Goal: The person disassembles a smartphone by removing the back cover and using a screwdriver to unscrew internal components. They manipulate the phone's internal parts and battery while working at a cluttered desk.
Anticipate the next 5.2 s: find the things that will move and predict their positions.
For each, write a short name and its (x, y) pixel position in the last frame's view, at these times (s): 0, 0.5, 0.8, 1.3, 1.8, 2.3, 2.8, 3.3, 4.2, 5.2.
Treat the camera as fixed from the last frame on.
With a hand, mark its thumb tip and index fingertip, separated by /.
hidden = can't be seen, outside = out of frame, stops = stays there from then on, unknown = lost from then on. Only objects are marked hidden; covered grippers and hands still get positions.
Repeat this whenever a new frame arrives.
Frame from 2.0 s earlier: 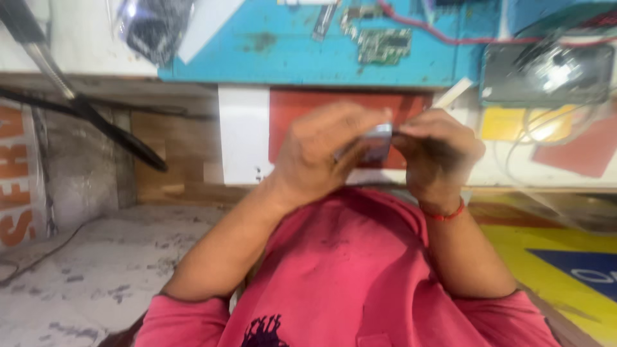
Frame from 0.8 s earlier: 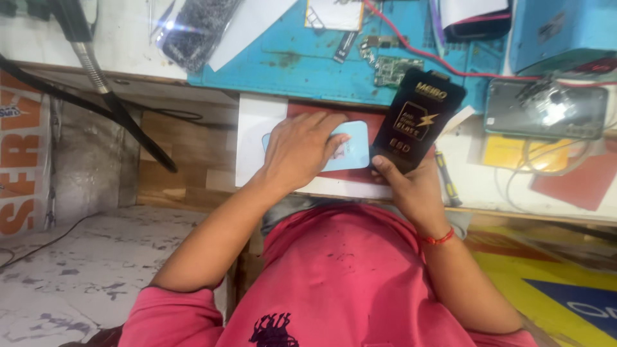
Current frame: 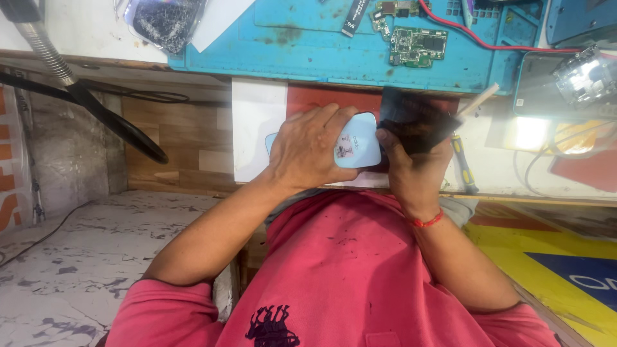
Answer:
light blue smartphone body: (324, 144) (322, 142) (320, 150) (320, 145) (319, 154) (329, 122) (337, 126) (343, 126) (340, 131) (344, 145)
light blue phone back cover with grey inside: (324, 144) (322, 142) (320, 150) (320, 145) (319, 154) (329, 122) (335, 129) (342, 130) (339, 135) (344, 149)
black MEIBO screen protector card: (416, 120) (412, 104) (413, 107) (434, 105) (422, 116) (481, 128) (446, 174) (446, 172) (377, 105) (383, 199)
left hand: (355, 167)/(354, 109) (354, 167)/(354, 112) (352, 178)/(353, 121) (359, 166)/(353, 112) (353, 179)/(353, 127) (362, 126)/(361, 124) (337, 139)/(297, 81) (339, 132)/(299, 102) (341, 136)/(305, 103) (349, 157)/(337, 139)
right hand: (381, 130)/(393, 123) (386, 141)/(384, 134) (380, 139)/(397, 129) (377, 147)/(385, 136) (377, 130)/(391, 122) (399, 143)/(407, 140) (399, 154)/(405, 154) (405, 140)/(411, 142) (354, 132)/(358, 121) (385, 166)/(384, 159)

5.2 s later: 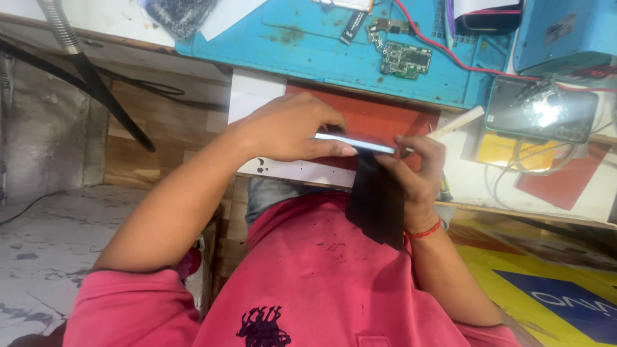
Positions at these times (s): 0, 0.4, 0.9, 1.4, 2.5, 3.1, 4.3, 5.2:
light blue phone back cover with grey inside: (345, 146) (349, 150) (347, 155) (342, 158) (349, 146) (348, 146) (335, 155) (342, 156)
black MEIBO screen protector card: (378, 198) (375, 204) (365, 206) (386, 198) (448, 93) (439, 155) stops
left hand: (350, 153)/(338, 137) (352, 140)/(338, 141) (351, 143)/(339, 143) (350, 139)/(328, 141) (340, 175)/(341, 118) (346, 174)/(342, 117) (321, 175)/(326, 126) (325, 175)/(332, 120)
right hand: (381, 167)/(381, 159) (376, 173)/(378, 167) (358, 197)/(367, 181) (374, 195)/(373, 187) (441, 136)/(444, 139) (352, 170)/(364, 121) (333, 151)/(341, 147) (332, 159)/(335, 150)

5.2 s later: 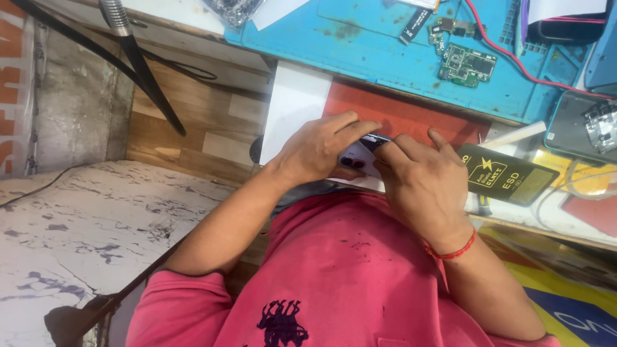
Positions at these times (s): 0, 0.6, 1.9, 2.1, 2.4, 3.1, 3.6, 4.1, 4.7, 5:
light blue smartphone body: (390, 154) (398, 142) (410, 130) (405, 138) (410, 123) (409, 141) (409, 140) (402, 128) (390, 136) (392, 131)
light blue phone back cover with grey inside: (384, 162) (392, 161) (395, 160) (389, 164) (390, 155) (395, 168) (399, 170) (401, 171) (399, 179) (392, 181)
left hand: (361, 179)/(377, 124) (361, 181)/(376, 147) (364, 147)/(367, 142) (361, 153)/(367, 146) (364, 140)/(366, 136) (365, 151)/(365, 146) (366, 146)/(365, 142) (358, 129)/(358, 127) (346, 135)/(349, 140) (357, 119)/(363, 101)
right hand: (375, 164)/(379, 155) (386, 162)/(381, 164) (379, 157)/(375, 161) (382, 160)/(374, 159) (385, 149)/(373, 147) (378, 176)/(371, 168) (378, 183)/(375, 178) (385, 188)/(380, 181) (406, 181)/(400, 174) (402, 195)/(395, 180)

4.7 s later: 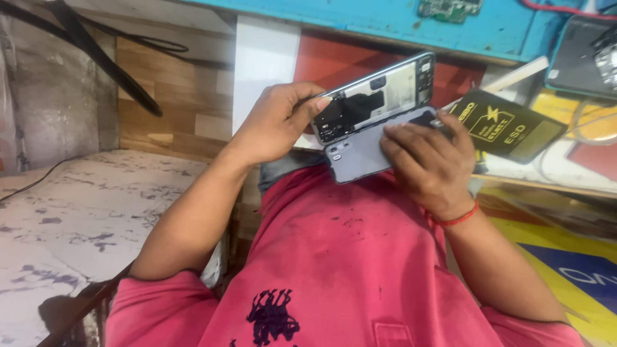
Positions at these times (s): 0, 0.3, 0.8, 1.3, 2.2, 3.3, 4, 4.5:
light blue smartphone body: (373, 98) (373, 91) (374, 98) (381, 96) (383, 103) (377, 102) (380, 101) (361, 104)
light blue phone back cover with grey inside: (386, 146) (376, 148) (371, 149) (374, 153) (368, 158) (388, 170) (446, 154) outside
left hand: (324, 102)/(329, 107) (332, 81)/(338, 59) (360, 119)/(361, 70) (365, 112)/(363, 65) (362, 112)/(362, 67) (359, 109)/(358, 66) (351, 91)/(348, 55) (242, 32)/(250, 20)
right hand: (393, 146)/(385, 140) (389, 163)/(380, 146) (411, 154)/(397, 138) (396, 176)/(392, 149) (383, 173)/(373, 151) (388, 191)/(386, 161) (476, 175)/(459, 147) (390, 98)/(397, 71)

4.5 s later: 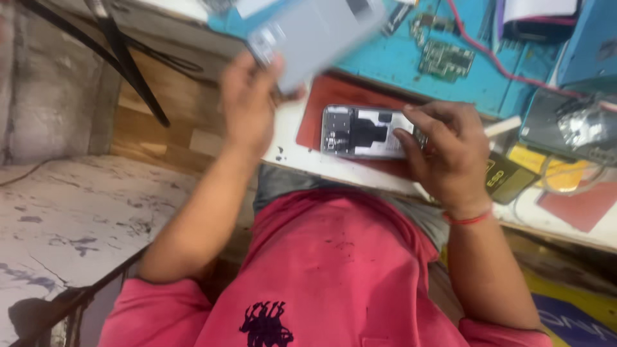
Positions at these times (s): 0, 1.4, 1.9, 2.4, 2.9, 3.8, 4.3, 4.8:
light blue smartphone body: (374, 133) (376, 128) (386, 131) (383, 131) (389, 132) stops
light blue phone back cover with grey inside: (316, 34) (329, 7) stops
black MEIBO screen protector card: (496, 173) (496, 173) (496, 173) (514, 178) (512, 179) (498, 174) (507, 178) (506, 183)
dark teal phone back housing: (574, 125) (574, 125) (574, 125) (609, 149) outside stops
looped white cable: (559, 181) (559, 181) (559, 181) (559, 181) (559, 181) (514, 187) (518, 186) (528, 189)
left hand: (278, 62)/(284, 53) (345, 160)/(350, 153) (351, 163)/(352, 108) (342, 155)/(341, 113) (447, 189)/(457, 172) (437, 192)/(433, 195) (470, 197)/(466, 196) (516, 159)/(541, 149)
right hand: (399, 131)/(407, 109) (392, 163)/(381, 154) (438, 183)/(440, 170) (463, 190)/(520, 158) (486, 190)/(528, 172) (501, 219)/(513, 219) (512, 220)/(528, 217) (495, 215)/(533, 189)

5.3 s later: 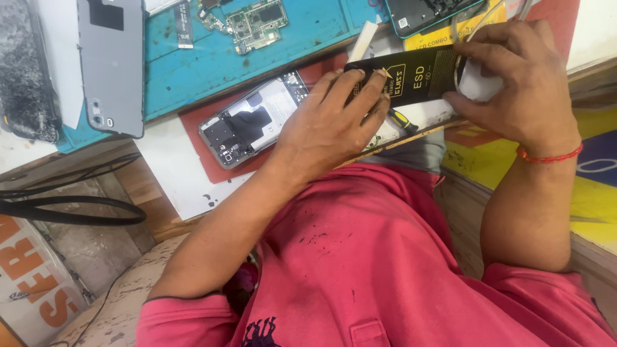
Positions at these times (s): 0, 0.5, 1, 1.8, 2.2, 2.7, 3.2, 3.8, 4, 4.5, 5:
light blue smartphone body: (255, 120) (255, 120) (255, 120) (255, 120) (255, 120) (255, 120) (255, 120) (246, 148) (267, 115) (275, 125) (276, 129)
black MEIBO screen protector card: (403, 79) (401, 79) (403, 83) (416, 80) (418, 75) (404, 89) stops
yellow and black screwdriver: (400, 120) (400, 120) (400, 120) hidden hidden (412, 156) (249, 13) (287, 107) (271, 91) (233, 113) (206, 140)
looped white cable: (463, 53) (462, 50) (478, 26) outside (508, 45) stops
left hand: (370, 115)/(385, 87) (356, 120)/(363, 96) (378, 139)/(380, 131) (413, 131)/(426, 115) (426, 143)/(436, 138) (417, 171)/(419, 149) (244, 47)/(235, 8) (251, 183)/(213, 153) (228, 168)/(193, 150) (256, 182)/(211, 147) (255, 184)/(210, 147)
right hand: (454, 93)/(464, 51) (469, 56)/(468, 41) (426, 42)/(433, 42) outside (468, 65)/(506, 27) (471, 176)/(465, 124) (356, 168)/(360, 145) (273, 105)/(285, 58) (261, 94)/(279, 54) (233, 115)/(236, 107) (205, 140)/(178, 123)

